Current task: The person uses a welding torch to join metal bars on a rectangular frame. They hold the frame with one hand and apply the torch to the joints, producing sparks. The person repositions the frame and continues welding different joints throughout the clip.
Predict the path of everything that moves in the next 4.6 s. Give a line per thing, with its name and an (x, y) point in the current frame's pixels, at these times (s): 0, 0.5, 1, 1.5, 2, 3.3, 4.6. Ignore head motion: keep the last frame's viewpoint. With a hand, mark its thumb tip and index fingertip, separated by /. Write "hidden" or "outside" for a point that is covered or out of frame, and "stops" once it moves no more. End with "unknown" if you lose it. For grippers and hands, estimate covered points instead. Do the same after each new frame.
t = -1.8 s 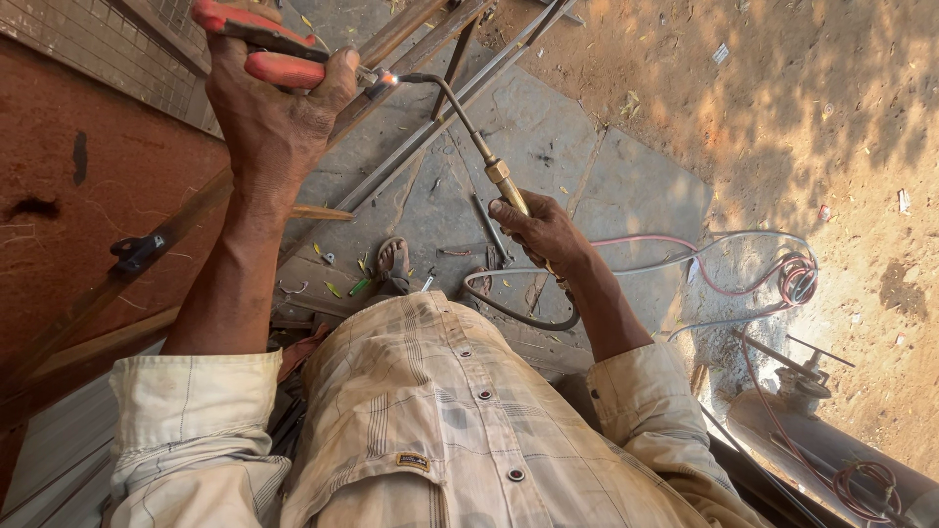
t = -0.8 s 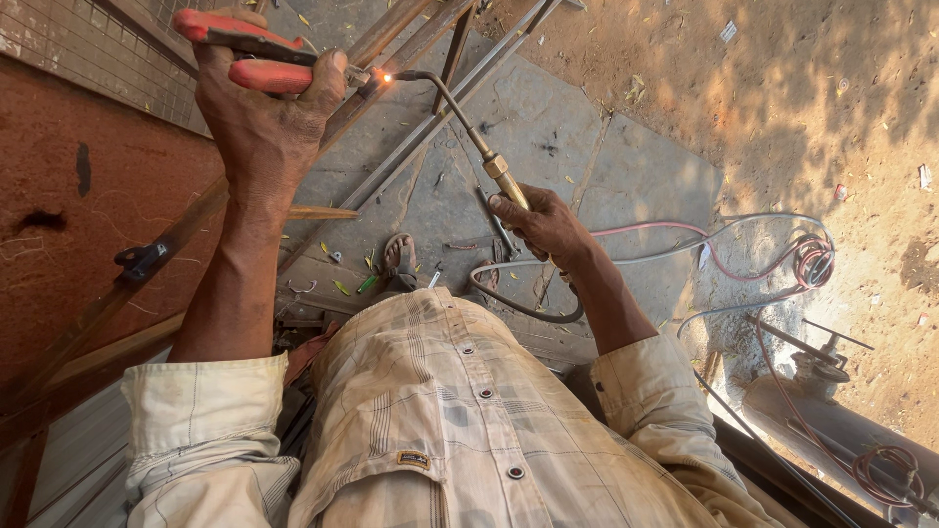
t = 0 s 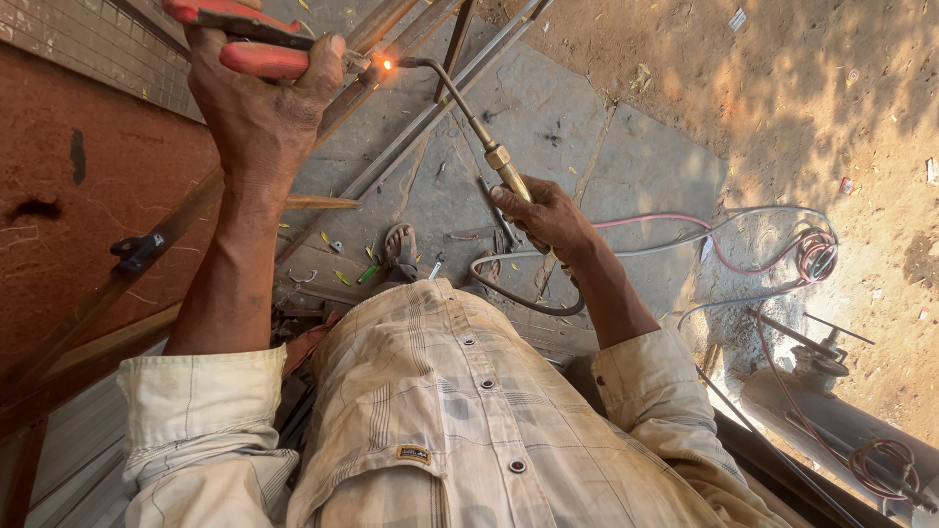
brass gas welding torch: (497, 157) (498, 163) (497, 166) (496, 164) (495, 163) (496, 169) (489, 205)
red-handled pliers: (267, 44) (268, 52) (272, 68) (267, 55) (264, 51) (269, 63) (278, 70)
left hand: (330, 59)/(263, 24) (332, 56)/(257, 15) (329, 75)/(278, 64) (325, 64)/(253, 20) (326, 62)/(258, 29) (332, 67)/(257, 39) (332, 62)/(266, 62)
right hand: (495, 191)/(505, 214) (493, 196)/(504, 217) (494, 200)/(503, 220) (492, 197)/(502, 219) (492, 195)/(503, 219) (492, 202)/(499, 221) (483, 228)/(496, 215)

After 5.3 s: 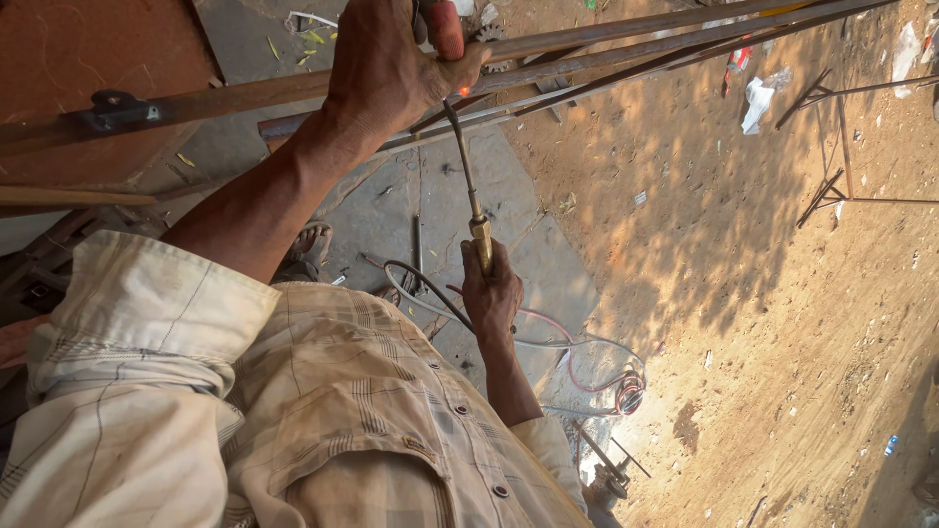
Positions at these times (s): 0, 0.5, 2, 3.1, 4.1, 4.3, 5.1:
left hand: (479, 58)/(445, 48) (477, 58)/(447, 61) (479, 51)/(452, 57) (480, 52)/(445, 32) (479, 53)/(440, 15) (480, 53)/(441, 12) (476, 54)/(432, 10)

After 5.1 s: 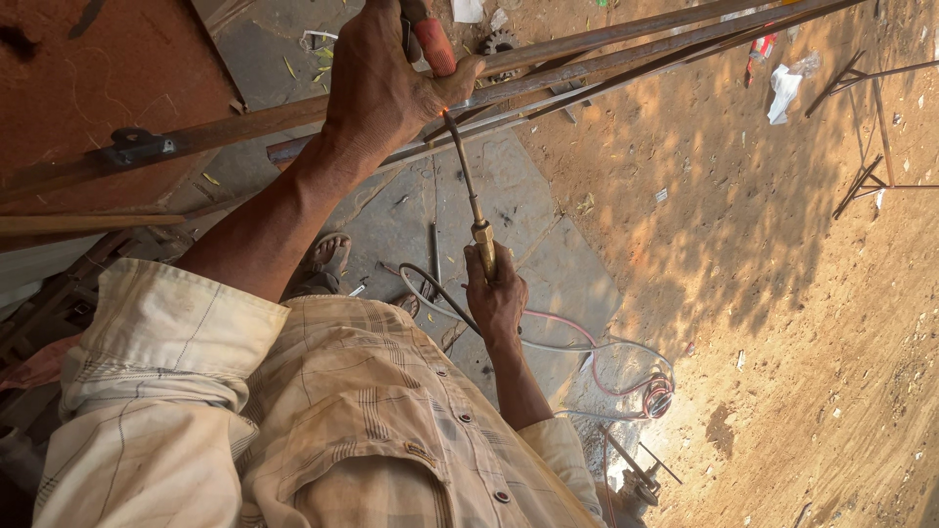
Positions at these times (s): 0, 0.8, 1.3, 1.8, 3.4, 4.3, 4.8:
brass gas welding torch: (483, 233) (482, 233) (583, 327) (685, 487) (839, 229) (669, 164) (457, 122)
red-handled pliers: (430, 41) (428, 42) (369, 40) hidden hidden (557, 359) (510, 390)
left hand: (474, 72)/(428, 33) (474, 69)/(425, 26) (384, 23)/outside (497, 228)/(495, 215) (740, 143)/(720, 147) (547, 348)/(544, 349) (500, 391)/(495, 388)
right hand: (471, 251)/(482, 245) (470, 251)/(482, 243) (553, 336)/(552, 326) (657, 478)/(646, 473) (832, 225)/(822, 229) (668, 192)/(661, 183) (478, 160)/(477, 146)

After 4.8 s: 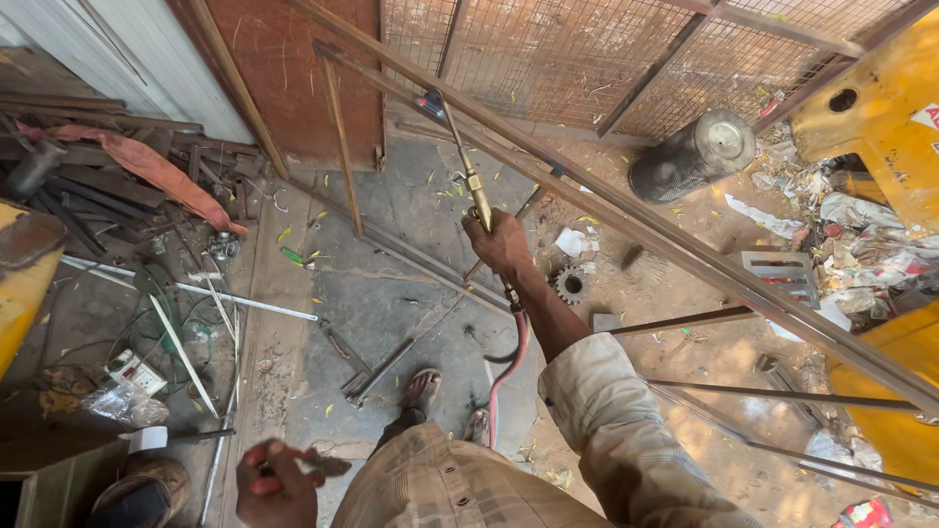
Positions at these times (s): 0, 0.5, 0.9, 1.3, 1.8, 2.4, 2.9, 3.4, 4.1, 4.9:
brass gas welding torch: (474, 183) (475, 198) (709, 398) outside outside outside outside outside outside outside
red-handled pliers: (286, 465) (279, 481) (403, 360) outside outside outside outside outside outside outside
left hand: (276, 447)/(278, 447) (262, 461)/(270, 473) (412, 354)/(411, 346) outside outside outside outside outside outside outside
right hand: (465, 219)/(478, 225) (470, 232)/(480, 233) (673, 417)/(670, 401) outside outside outside outside outside outside outside

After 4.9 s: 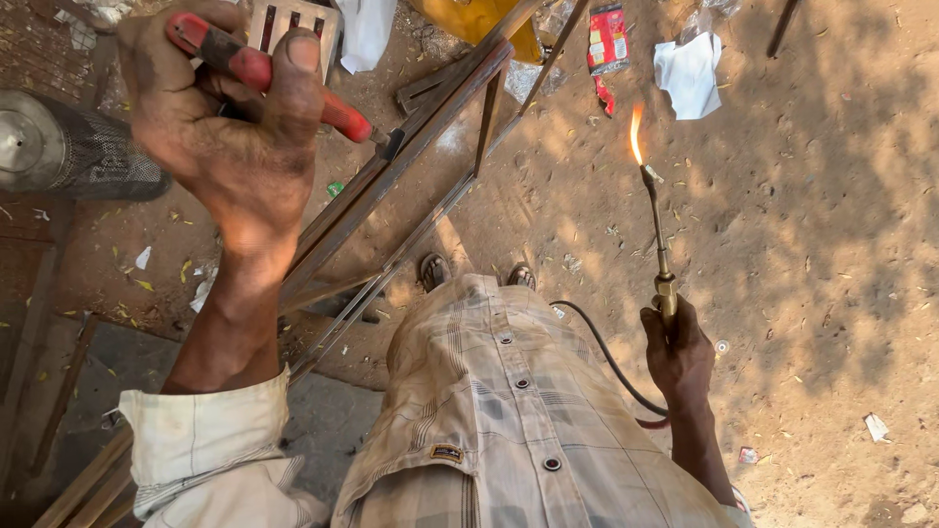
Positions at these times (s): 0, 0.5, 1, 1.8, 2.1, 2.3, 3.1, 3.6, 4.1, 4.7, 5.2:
brass gas welding torch: (665, 285) (621, 288) (552, 255) (525, 236) (527, 228) (527, 228) (527, 225) (529, 225) (534, 224) (536, 218) (537, 213)
red-handled pliers: (279, 88) (346, 86) (360, 73) (376, 77) (372, 72) (374, 72) (374, 68) (384, 99) (388, 105) (387, 82) (391, 62)
small dark metal piece: (392, 144) (415, 153) (417, 157) (413, 156) (405, 153) (403, 157) (397, 157) (394, 164) (393, 162) (393, 150) (402, 136)
left hand: (307, 45)/(250, 48) (375, 55)/(320, 31) (399, 40)/(349, 32) (411, 32)/(377, 47) (411, 25)/(373, 46) (408, 42)/(371, 52) (404, 24)/(381, 47) (395, 38)/(392, 70) (391, 51)/(391, 66) (392, 21)/(391, 68) (403, 1)/(394, 45)
right hand: (646, 311)/(664, 297) (602, 314)/(596, 311) (548, 290)/(550, 300) (528, 279)/(535, 287) (530, 264)/(530, 275) (530, 261)/(534, 275) (530, 257)/(539, 275) (530, 257)/(540, 276) (535, 257)/(548, 276) (536, 250)/(547, 270) (538, 245)/(549, 265)

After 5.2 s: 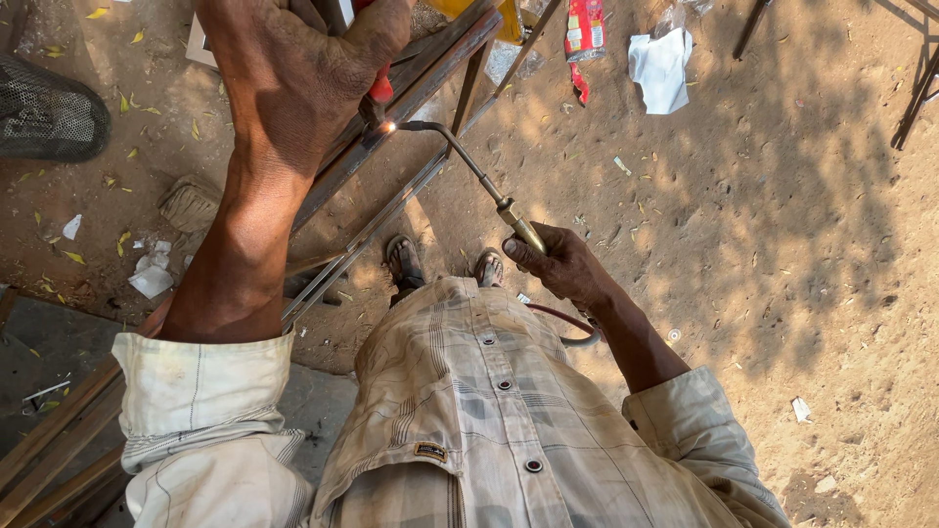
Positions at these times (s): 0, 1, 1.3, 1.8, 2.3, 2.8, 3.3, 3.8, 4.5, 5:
brass gas welding torch: (508, 211) (511, 209) (509, 209) (511, 202) (513, 198) stops
red-handled pliers: (367, 56) (368, 51) (368, 48) (370, 32) (376, 19) (376, 13) (373, 10) (373, 1) outside (370, 5)
small dark metal piece: (376, 135) (377, 131) (378, 129) (380, 117) (386, 107) (387, 102) stops
left hand: outside/(370, 37) outside/(378, 34) outside/(375, 29) outside/(390, 6) outside outside outside outside outside outside
right hand: (508, 244)/(517, 263) (510, 242)/(523, 263) (511, 242)/(523, 263) (512, 236)/(525, 259) (517, 231)/(529, 254) (516, 228)/(525, 248) stops

